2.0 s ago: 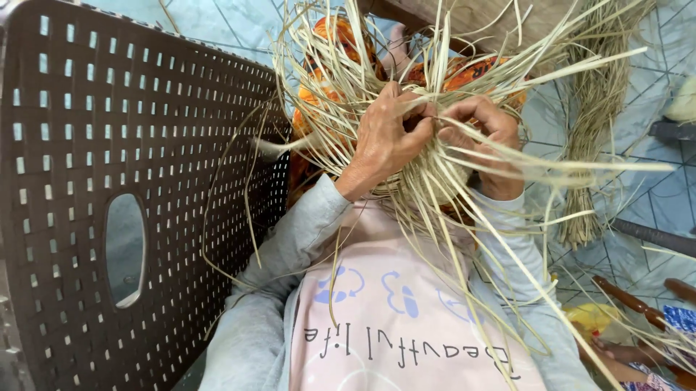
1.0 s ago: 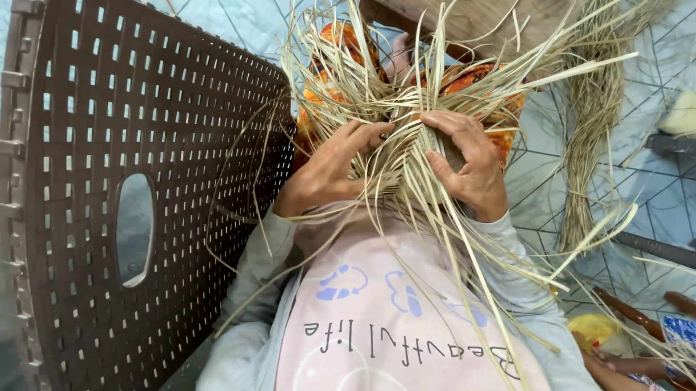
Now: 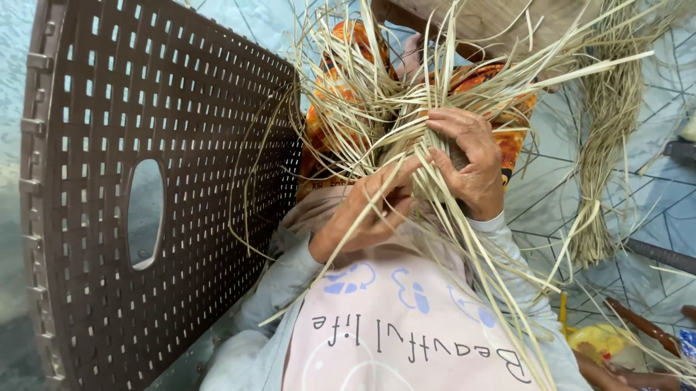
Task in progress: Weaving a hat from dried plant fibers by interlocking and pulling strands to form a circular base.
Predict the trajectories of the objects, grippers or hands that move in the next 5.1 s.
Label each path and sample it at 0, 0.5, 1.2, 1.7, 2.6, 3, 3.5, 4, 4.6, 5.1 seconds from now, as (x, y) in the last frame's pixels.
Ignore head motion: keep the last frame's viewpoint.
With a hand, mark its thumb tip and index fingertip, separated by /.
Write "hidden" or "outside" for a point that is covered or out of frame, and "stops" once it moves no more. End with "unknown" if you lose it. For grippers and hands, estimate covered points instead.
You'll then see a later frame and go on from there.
partly woven straw hat: (426, 147) (429, 146) (430, 152) (438, 146) (444, 150) (435, 151) (433, 150) (440, 152) (451, 147) (441, 141)
left hand: (414, 202)/(427, 151) (314, 100)/(239, 60) (418, 101)/(411, 119) (415, 112)/(405, 140) (425, 132)/(407, 157) (420, 132)/(405, 158) (422, 138)/(407, 157) (420, 139)/(402, 158) (435, 142)/(409, 154) (430, 133)/(433, 121)
right hand: (423, 147)/(425, 121) (431, 151)/(428, 119) (422, 142)/(424, 120) (483, 126)/(480, 120) (482, 145)/(487, 112) (450, 164)/(432, 155) (533, 57)/(493, 78) (541, 146)/(521, 164) (450, 183)/(476, 145) (440, 137)/(440, 134)

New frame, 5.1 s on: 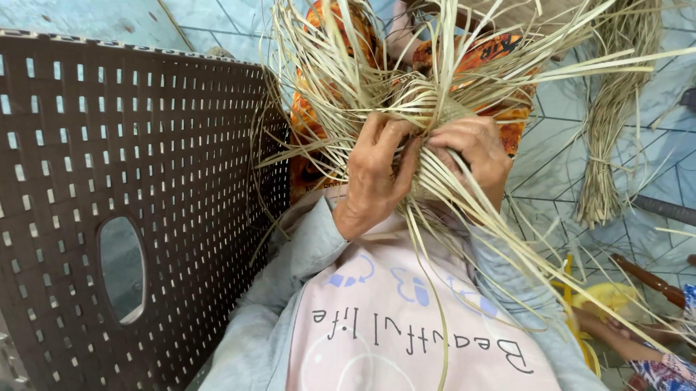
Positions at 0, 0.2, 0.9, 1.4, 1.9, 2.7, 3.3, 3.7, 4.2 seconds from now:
left hand: (416, 139)/(419, 126) (415, 140)/(425, 133) (425, 139)/(420, 130) (425, 139)/(430, 131) (430, 137)/(429, 122) (432, 138)/(438, 124) (436, 142)/(423, 109) (433, 137)/(431, 124) (439, 139)/(433, 127)
right hand: (428, 143)/(428, 138) (423, 135)/(431, 119) (427, 122)/(433, 124) (436, 130)/(438, 122) (435, 123)/(443, 124) (442, 120)/(444, 120) (438, 116)/(447, 118) (441, 143)/(443, 142) (487, 157)/(484, 159)

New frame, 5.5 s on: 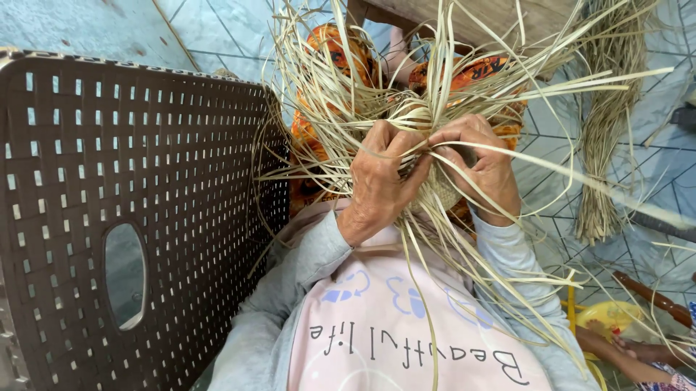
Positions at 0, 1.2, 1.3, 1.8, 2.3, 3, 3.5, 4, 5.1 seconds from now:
left hand: (428, 154)/(426, 144) (427, 147)/(403, 117) (421, 144)/(403, 114) (426, 134)/(408, 111) (434, 127)/(402, 119) (409, 139)/(412, 138) (414, 140)/(412, 131) (415, 136)/(410, 133) (419, 135)/(414, 131)
right hand: (435, 146)/(430, 140) (426, 150)/(440, 149) (427, 155)/(440, 156) (446, 171)/(454, 141) (353, 189)/(354, 190) (427, 152)/(430, 135) (425, 131)/(424, 133) (433, 142)/(434, 143) (425, 157)/(437, 154)

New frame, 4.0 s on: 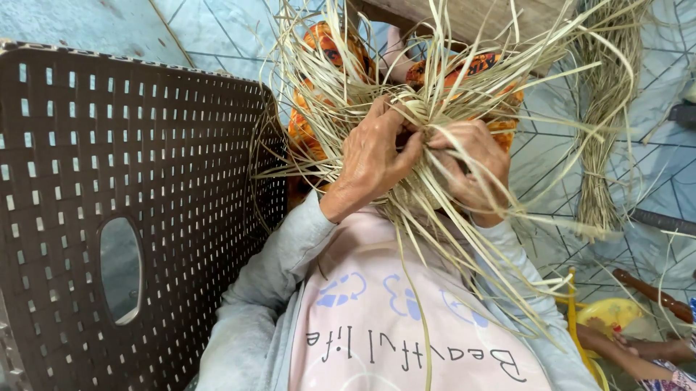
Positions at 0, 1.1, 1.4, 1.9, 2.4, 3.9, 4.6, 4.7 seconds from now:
left hand: (414, 137)/(409, 134) (418, 135)/(413, 132) (427, 126)/(405, 131) (409, 138)/(409, 135) (405, 136)/(410, 135) (411, 128)/(411, 129) (420, 141)/(411, 131) (420, 142)/(412, 131)
right hand: (431, 142)/(432, 143) (424, 157)/(435, 154) (631, 306)/(562, 274) (530, 129)/(479, 118) (417, 150)/(414, 135) (422, 141)/(425, 134) (426, 129)/(422, 124) (425, 128)/(424, 122)

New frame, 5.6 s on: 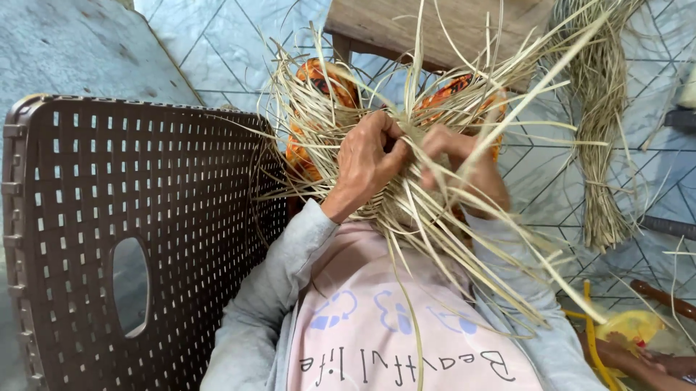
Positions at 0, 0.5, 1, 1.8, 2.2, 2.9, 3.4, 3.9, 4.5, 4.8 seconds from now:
left hand: (402, 144)/(396, 139) (405, 141)/(387, 140) (391, 143)/(396, 144) (393, 142)/(399, 137) (395, 138)/(398, 134) (398, 139)/(400, 138) (403, 137)/(402, 135) (406, 137)/(403, 134) (409, 137)/(388, 137) (404, 135)/(393, 121)
right hand: (425, 186)/(430, 178) (425, 155)/(423, 136) (401, 147)/(400, 139) (400, 139)/(402, 133) (410, 157)/(406, 150) (408, 142)/(413, 139) (412, 146)/(411, 138) (412, 128)/(418, 125) (416, 136)/(411, 126) (406, 147)/(416, 139)

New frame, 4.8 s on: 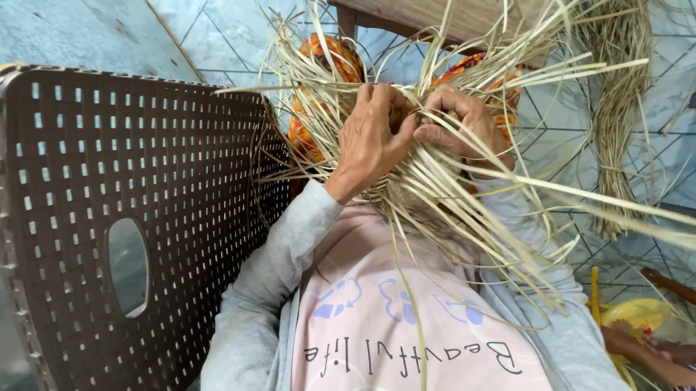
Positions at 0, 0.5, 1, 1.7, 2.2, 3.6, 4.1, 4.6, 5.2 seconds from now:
left hand: (412, 120)/(401, 105) (424, 111)/(398, 118) (398, 123)/(403, 125) (407, 121)/(404, 122) (410, 120)/(404, 120) (414, 124)/(406, 117) (415, 124)/(408, 120) (417, 119)/(389, 119) (410, 120)/(390, 111)
right hand: (413, 133)/(424, 125) (552, 143)/(514, 105) (406, 129)/(406, 113) (412, 116)/(419, 113) (410, 108)/(417, 108) (413, 125)/(414, 116) (409, 123)/(416, 119) (410, 122)/(415, 117) (414, 118)/(421, 123)

